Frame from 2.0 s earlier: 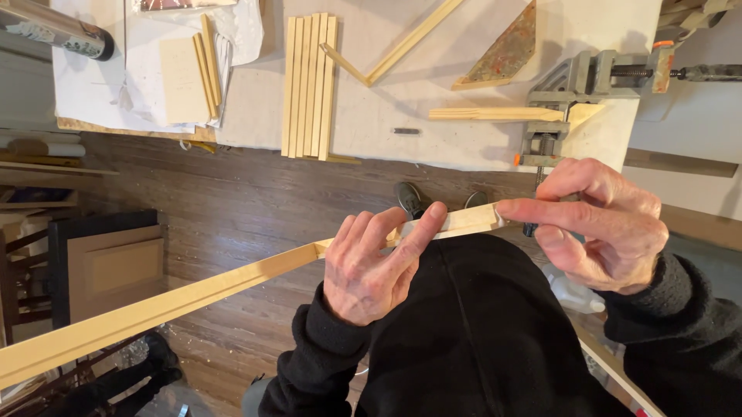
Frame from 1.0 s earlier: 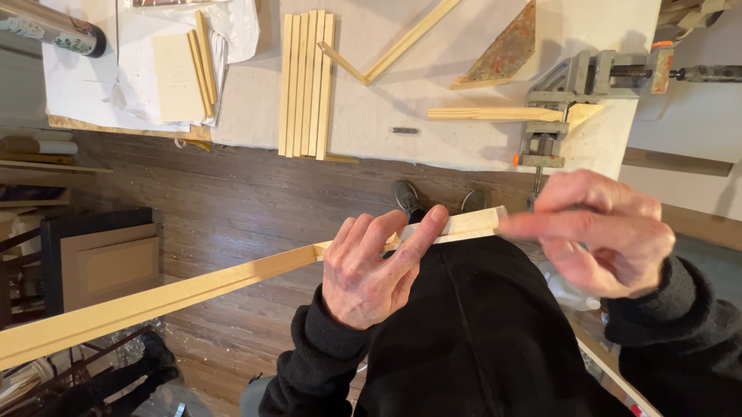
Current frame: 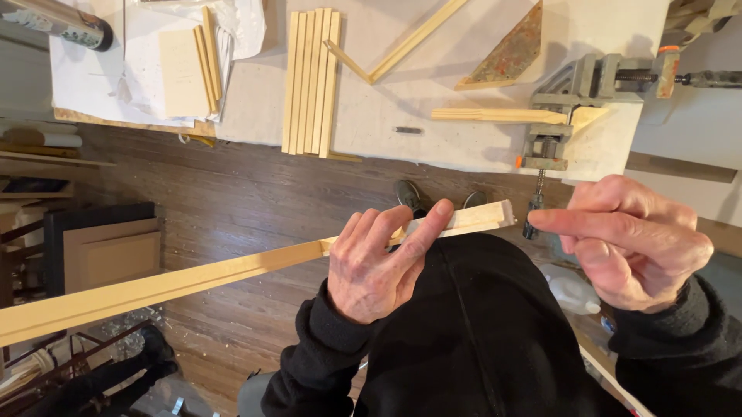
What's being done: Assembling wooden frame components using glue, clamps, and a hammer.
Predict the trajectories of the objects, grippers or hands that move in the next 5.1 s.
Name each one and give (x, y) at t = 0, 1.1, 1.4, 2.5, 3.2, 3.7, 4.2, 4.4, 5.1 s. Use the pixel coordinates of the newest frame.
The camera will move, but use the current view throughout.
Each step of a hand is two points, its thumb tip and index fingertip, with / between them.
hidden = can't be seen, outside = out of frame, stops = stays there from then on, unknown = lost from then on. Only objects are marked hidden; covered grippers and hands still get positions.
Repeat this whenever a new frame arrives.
L-shaped wooden frame half: (238, 270) outside outside outside stops
L-shaped wooden frame half: (407, 45) (407, 45) (416, 39) (377, 143) (374, 182) stops
left hand: (411, 244)/(446, 205) (443, 38)/outside (437, 36)/(450, 7) (418, 158)/(446, 123) (420, 188)/(445, 171) (416, 195)/(445, 173) stops
right hand: (584, 224)/(555, 209) (640, 3)/outside (633, 2)/outside (579, 125)/(560, 104) (606, 174)/(580, 165) (578, 174)/(562, 152) (571, 180)/(556, 159) (582, 167)/(563, 150) (608, 164)/(586, 149)

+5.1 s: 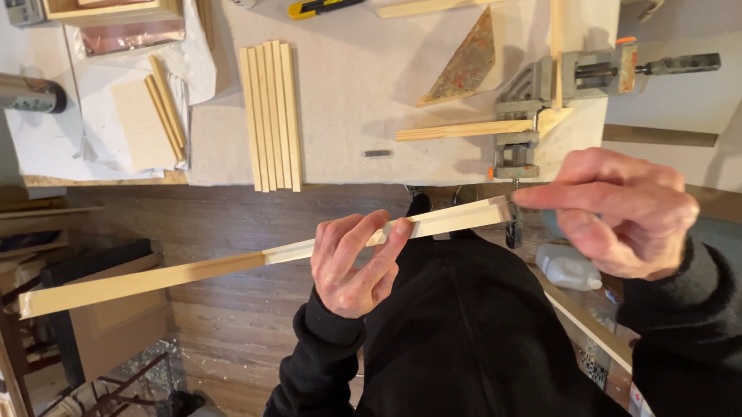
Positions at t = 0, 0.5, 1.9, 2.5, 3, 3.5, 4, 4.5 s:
L-shaped wooden frame half: (336, 241) (337, 246) (273, 252) (261, 289) (245, 289) (245, 286) (249, 280) (255, 282)
left hand: (387, 240)/(407, 223) (383, 243)/(406, 222) (467, 262)/(494, 249) (407, 253)/(443, 224) (405, 253)/(437, 227) stops
right hand: (562, 200)/(539, 186) (577, 227)/(536, 216) (484, 210)/(522, 117) (554, 224)/(539, 211) (562, 243)/(541, 234) (539, 232)/(526, 218) (541, 240)/(523, 221) (548, 212)/(529, 200)

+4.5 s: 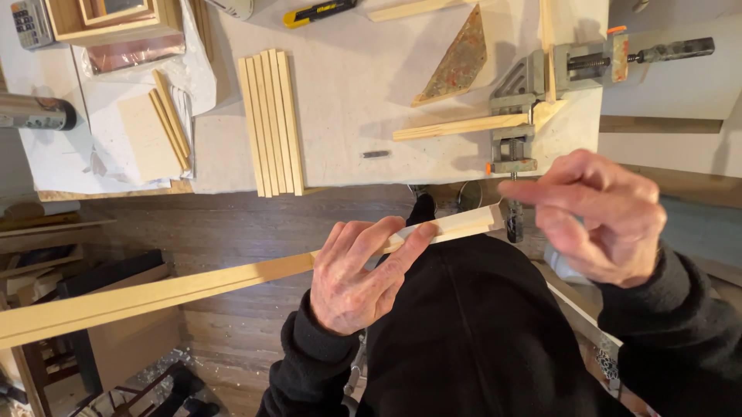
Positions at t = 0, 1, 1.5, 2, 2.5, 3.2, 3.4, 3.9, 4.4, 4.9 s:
L-shaped wooden frame half: (238, 278) (243, 267) (281, 198) (529, 194) (427, 137) (432, 132) (426, 124) stops
left hand: (396, 252)/(428, 223) (397, 253)/(429, 223) (396, 221)/(402, 203) (356, 195)/(325, 129) (351, 75)/(350, 52) (373, 77)/(369, 68) (382, 87)/(367, 77) (369, 121)/(405, 56) (539, 120)/(596, 89) (522, 130)/(607, 90)
right hand: (540, 206)/(520, 195) (664, 210)/(642, 174) (569, 191)/(545, 181) (594, 220)/(611, 186) (513, 133)/(501, 93) (506, 126)/(497, 94) (522, 148)/(502, 127) (423, 210)/(434, 128) (502, 273)/(549, 191) (511, 255)/(553, 198)

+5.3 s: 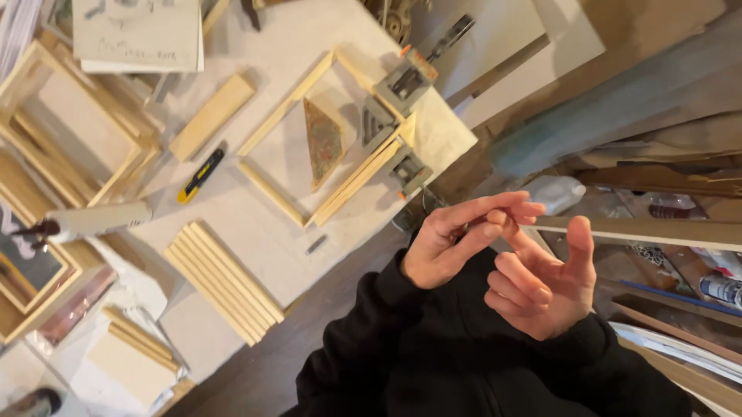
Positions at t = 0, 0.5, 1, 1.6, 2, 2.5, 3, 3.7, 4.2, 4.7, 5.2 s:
L-shaped wooden frame half: (301, 89) (301, 89) (301, 89) (301, 89) (301, 89) (301, 89) (301, 89) (320, 63) (319, 53) (313, 45) (256, 64)
rusty triangular metal plate: (323, 141) (323, 141) (323, 141) (323, 141) (323, 141) (323, 141) (323, 141) (385, 106) (391, 110) (394, 111) (384, 115)
thick wooden spacer strip: (357, 184) (357, 184) (357, 184) (357, 184) (357, 184) (357, 184) (357, 184) (357, 184) (357, 184) (357, 184) (376, 180)
left hand: (496, 226)/(520, 199) (493, 217)/(528, 235) (555, 204)/(627, 170) (674, 205)/(684, 104) (659, 190)/(623, 88) (475, 201)/(484, 139) (344, 146)/(325, 130) (375, 119)/(362, 94) (380, 122)/(370, 100) (382, 122)/(373, 98) (384, 188)/(358, 156)
right hand: (588, 220)/(496, 222) (616, 288)/(489, 231) (604, 235)/(619, 224) (730, 144)/(725, 174) outside/(662, 173) (595, 253)/(537, 160) (419, 73)/(416, 55) (392, 78)/(396, 57) (396, 74)/(394, 55) (396, 73)/(387, 55) (390, 91)/(375, 79)

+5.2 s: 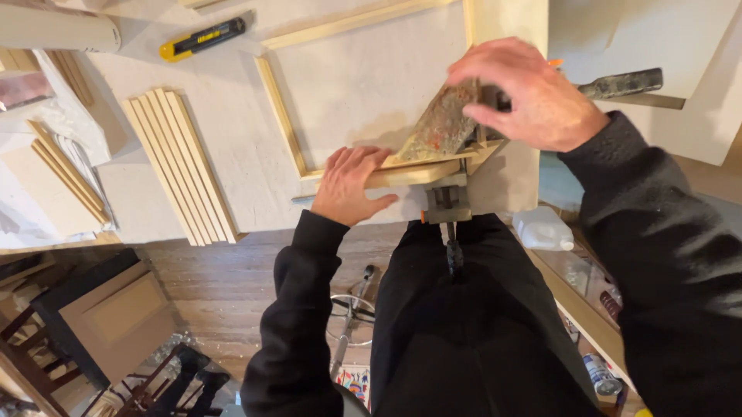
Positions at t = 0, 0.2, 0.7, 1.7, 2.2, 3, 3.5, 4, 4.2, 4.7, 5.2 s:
rusty triangular metal plate: (444, 125) (439, 134) (435, 138) (441, 116) (443, 111) (449, 115) (447, 110) (447, 115) (449, 115) (447, 113) (440, 104)
thick wooden spacer strip: (392, 177) (392, 179) (393, 176) (404, 174) (409, 170) (404, 161) stops
black clamp screw handle: (454, 258) (454, 258) (454, 258) (454, 258) (454, 258) (445, 266) (447, 261) (446, 265) (447, 265) (447, 260) (437, 259)
left hand: (395, 192)/(388, 143) (368, 188)/(384, 157) (371, 190)/(385, 159) (416, 184)/(429, 168) (423, 181)/(426, 166) (431, 184)/(428, 171) (430, 182)/(427, 170) (429, 182)/(427, 169) (431, 183)/(428, 170) (432, 184)/(430, 168) (446, 181)/(462, 139)
right hand: (469, 104)/(461, 74) (446, 145)/(425, 111) (450, 152)/(425, 117) (501, 130)/(507, 117) (476, 205)/(502, 182) (457, 257)/(432, 258) (453, 262)/(452, 251) (451, 264)/(447, 257) (458, 261)/(435, 256) (468, 251)/(441, 270) (469, 4)/outside

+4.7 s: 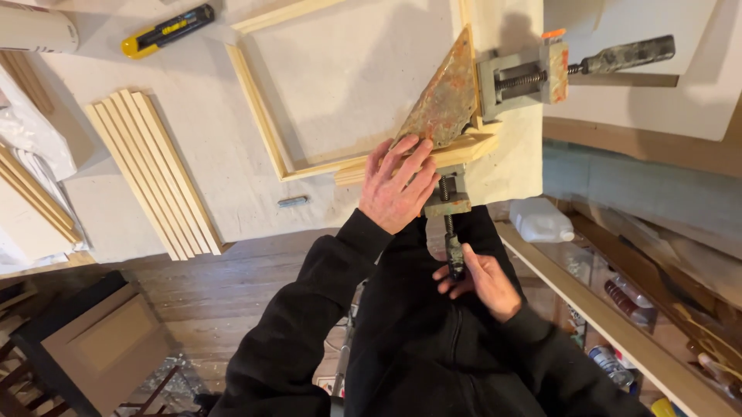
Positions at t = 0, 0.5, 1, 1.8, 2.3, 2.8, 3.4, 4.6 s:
L-shaped wooden frame half: (313, 5) (313, 5) outside outside stops
rusty triangular metal plate: (446, 100) (437, 92) (432, 93) (434, 99) (432, 100) (435, 102) (430, 102) (433, 80)
black clamp screw handle: (454, 257) (445, 258) (445, 258) (445, 258) (445, 258) (445, 258) (445, 258) (438, 256)
black clamp screw handle: (631, 54) (631, 54) (620, 60) (609, 66) (612, 64) (608, 69) (596, 71) (590, 52)
left hand: (435, 178)/(432, 161) (449, 174)/(464, 127) (456, 167)/(464, 124) (457, 170)/(465, 132) (458, 174)/(466, 133) (459, 176)/(467, 137) (455, 172)/(463, 132) (443, 148)/(450, 112)
right hand: (476, 247)/(449, 268) outside outside (594, 73)/(591, 54) (606, 88)/(601, 56) (609, 83)/(607, 66) (601, 60)/(599, 76) (452, 237)/(426, 246)

